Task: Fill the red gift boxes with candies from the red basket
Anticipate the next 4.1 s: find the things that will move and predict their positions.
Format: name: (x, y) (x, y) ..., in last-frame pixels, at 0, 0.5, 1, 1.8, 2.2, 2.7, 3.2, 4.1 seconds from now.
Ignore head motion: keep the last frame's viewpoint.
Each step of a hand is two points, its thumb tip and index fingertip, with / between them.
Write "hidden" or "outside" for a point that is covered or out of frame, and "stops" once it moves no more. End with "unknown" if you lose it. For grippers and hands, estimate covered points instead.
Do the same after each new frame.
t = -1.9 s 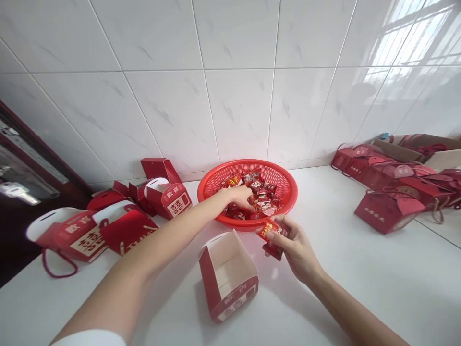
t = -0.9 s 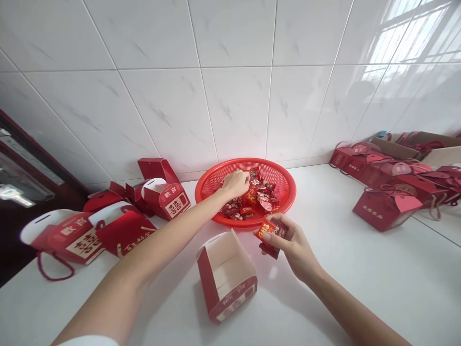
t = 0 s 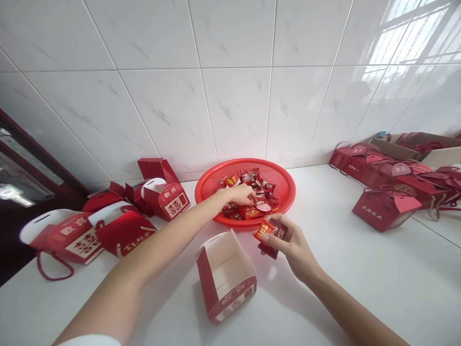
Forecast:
bunch of red wrapped candies: (269, 237) (269, 238) (269, 238) (270, 238) (281, 226) (281, 225) (285, 225) (281, 228)
round cartoon-face snack packet: (263, 206) (263, 206) (264, 205) (262, 192) (270, 186) (271, 192) (268, 195) (258, 201)
left hand: (251, 205)/(257, 206) (254, 209)/(257, 200) (252, 209)/(262, 206) (259, 190)/(265, 185) (256, 182)/(266, 169) (253, 194)/(260, 177) (254, 200)/(262, 184) (267, 197)/(266, 201)
right hand: (260, 233)/(264, 228) (260, 233)/(264, 228) (260, 234)/(263, 229) (260, 236)/(263, 230) (277, 217)/(279, 216) (278, 217)/(280, 216) (280, 215)/(282, 212) (274, 220)/(279, 215)

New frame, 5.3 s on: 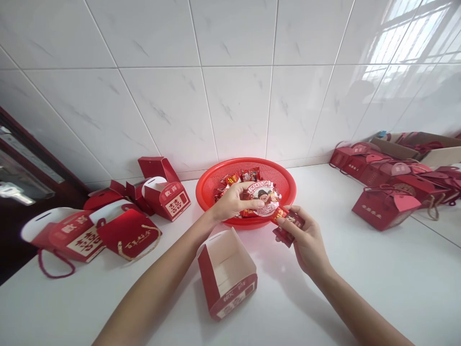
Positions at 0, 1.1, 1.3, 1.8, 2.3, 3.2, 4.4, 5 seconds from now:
bunch of red wrapped candies: (286, 225) (285, 226) (282, 227) (281, 232) (296, 217) (294, 218) (287, 225) (256, 231)
round cartoon-face snack packet: (263, 198) (260, 201) (260, 202) (262, 203) (282, 192) (279, 194) (270, 201) (214, 210)
small red wrapped candy: hidden hidden hidden hidden hidden (249, 192) (222, 278) (222, 278)
left hand: (269, 205)/(268, 197) (267, 195)/(265, 194) (267, 196)/(266, 194) (269, 199)/(268, 199) (252, 182)/(254, 182) (252, 199)/(250, 196) (221, 251)/(238, 240) (224, 220)/(227, 216)
right hand: (277, 216)/(282, 213) (276, 216)/(281, 214) (273, 218)/(276, 211) (273, 221)/(275, 218) (293, 205)/(293, 205) (289, 206)/(290, 207) (279, 215)/(286, 212) (243, 223)/(248, 212)

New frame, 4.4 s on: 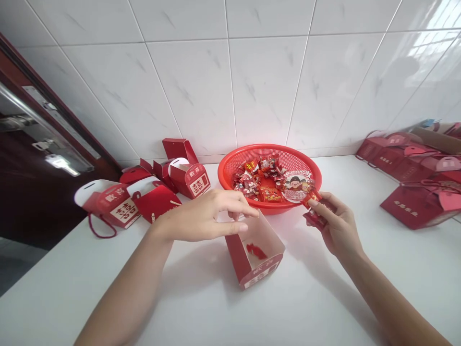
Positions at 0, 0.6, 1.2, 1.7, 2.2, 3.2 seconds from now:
bunch of red wrapped candies: (315, 210) (290, 212) (264, 207) (261, 239) hidden hidden
round cartoon-face snack packet: (297, 185) (247, 188) (226, 259) (213, 287) (234, 250) (247, 229)
left hand: (250, 227)/(266, 220) (258, 197)/(259, 195) (220, 279)/(241, 281) (202, 297)/(224, 309) (234, 265)/(221, 266) (217, 269)/(217, 278)
right hand: (308, 200)/(312, 198) (277, 202)/(279, 193) (253, 212)/(242, 212) (259, 234)/(248, 233) (239, 230)/(244, 234) (248, 219)/(256, 224)

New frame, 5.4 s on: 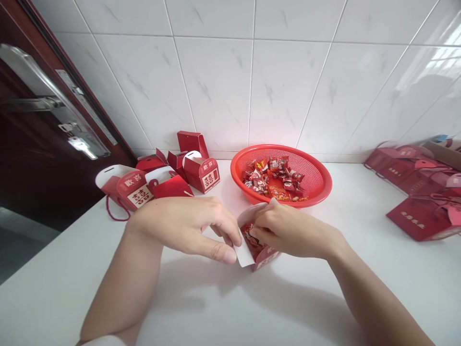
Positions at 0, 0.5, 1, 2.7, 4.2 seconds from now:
red gift box with double-happiness print: (257, 242) (258, 243) (263, 243) (268, 238) (264, 238)
left hand: (236, 261)/(245, 258) (238, 263)/(246, 260) (237, 261)/(249, 256) (260, 232)/(275, 210) (265, 230)/(267, 205)

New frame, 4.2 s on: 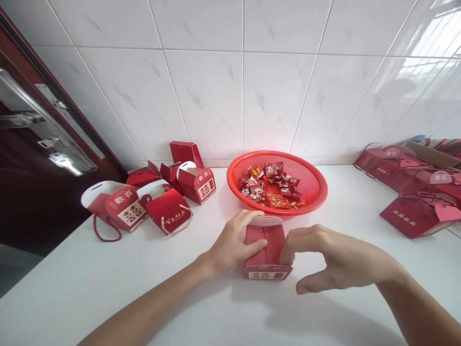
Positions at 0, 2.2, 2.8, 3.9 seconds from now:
red gift box with double-happiness print: (267, 250) (268, 249) (266, 248) (378, 215)
left hand: (267, 240)/(266, 214) (261, 249)/(262, 233) (254, 239)/(254, 227) (258, 254)/(261, 234)
right hand: (297, 292)/(286, 276) (276, 253)/(275, 242) (248, 279)/(259, 241) (371, 213)/(376, 200)

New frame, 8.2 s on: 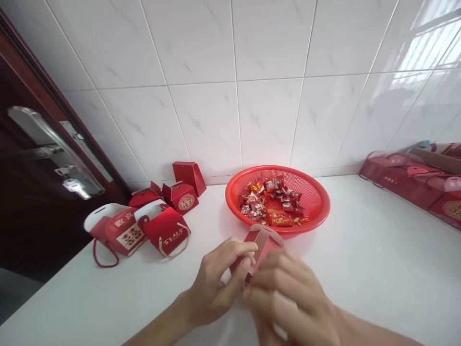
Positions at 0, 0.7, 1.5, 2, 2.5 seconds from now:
red gift box with double-happiness print: (259, 254) (255, 267) (262, 283) (261, 281) (263, 268)
left hand: (244, 261)/(260, 254) (241, 249)/(242, 252) (268, 315)/(267, 255) (270, 321)/(266, 249) (270, 296)/(263, 253)
right hand: (256, 292)/(241, 295) (260, 270)/(280, 274) (270, 304)/(258, 278) unknown

